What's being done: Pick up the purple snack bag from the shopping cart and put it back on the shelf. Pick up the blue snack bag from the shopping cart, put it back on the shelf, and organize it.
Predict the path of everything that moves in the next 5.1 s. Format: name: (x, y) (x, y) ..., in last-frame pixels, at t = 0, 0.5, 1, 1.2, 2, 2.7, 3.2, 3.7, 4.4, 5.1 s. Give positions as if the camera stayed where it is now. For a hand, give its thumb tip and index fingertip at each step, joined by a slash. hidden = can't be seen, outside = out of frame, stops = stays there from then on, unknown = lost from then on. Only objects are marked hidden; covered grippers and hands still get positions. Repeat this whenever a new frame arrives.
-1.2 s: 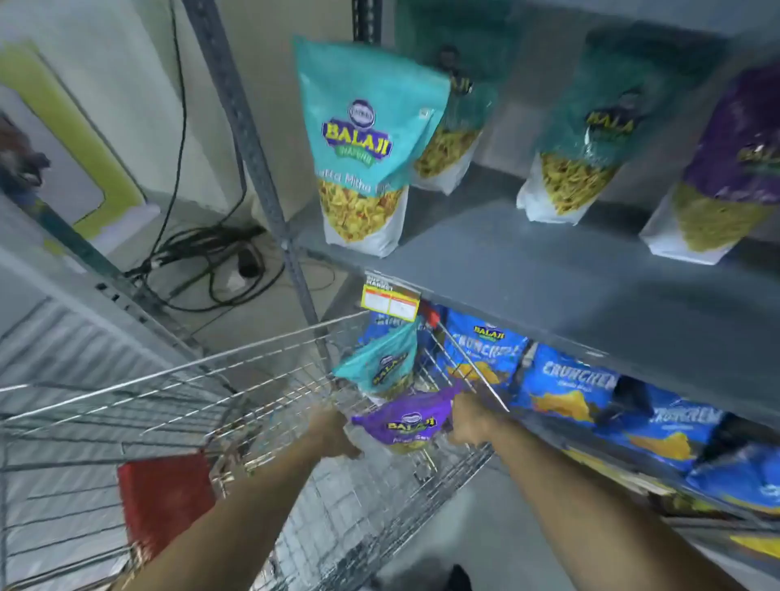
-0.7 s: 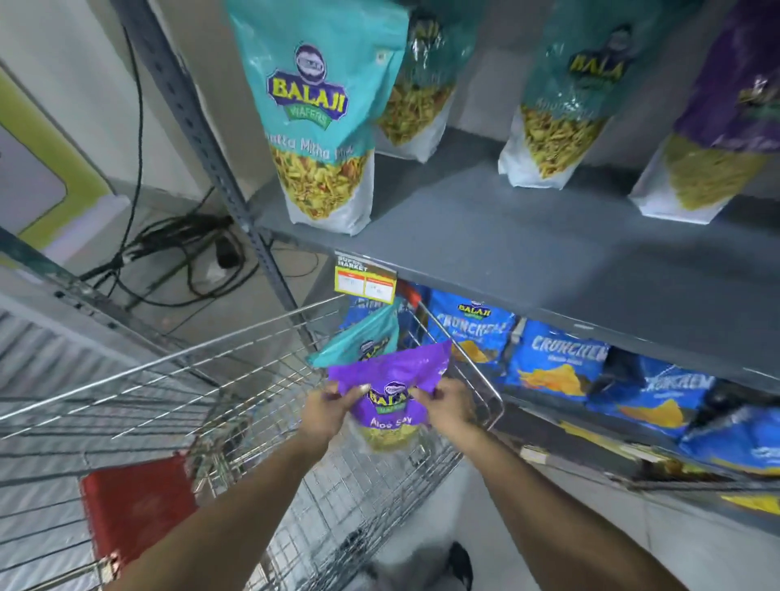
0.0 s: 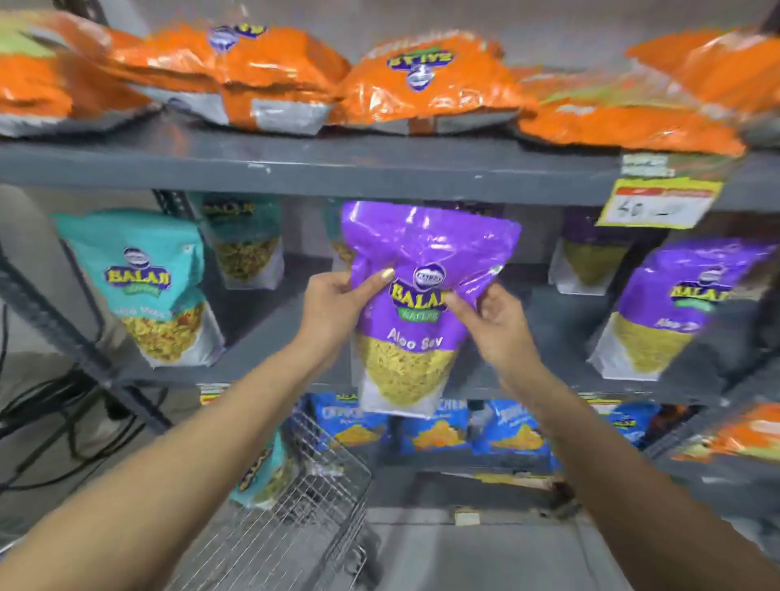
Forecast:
purple Balaji Aloo Sev snack bag: (417, 307) (505, 283) (502, 277) stops
teal-blue Balaji Khatta Mitha snack bag: (261, 470) (261, 470) (261, 470) (261, 470) (242, 472) (283, 348) (338, 281) (346, 275) (326, 287) (324, 286)
left hand: (388, 275)/(389, 286) (491, 251)/(475, 269) (373, 339)/(375, 338) (283, 431)/(288, 434) (214, 486)/(219, 506) (245, 323)/(210, 360) (306, 254)/(308, 267) (320, 282)/(307, 264) (312, 348)/(307, 320) (383, 339)/(379, 339)
right hand: (447, 304)/(451, 291) (532, 273)/(548, 270) (468, 336)/(496, 313) (363, 393)/(375, 370) (268, 455)/(266, 447) (327, 313)/(324, 298) (372, 265)/(374, 253) (372, 297)/(380, 274) (324, 350)/(349, 319) (450, 358)/(455, 354)

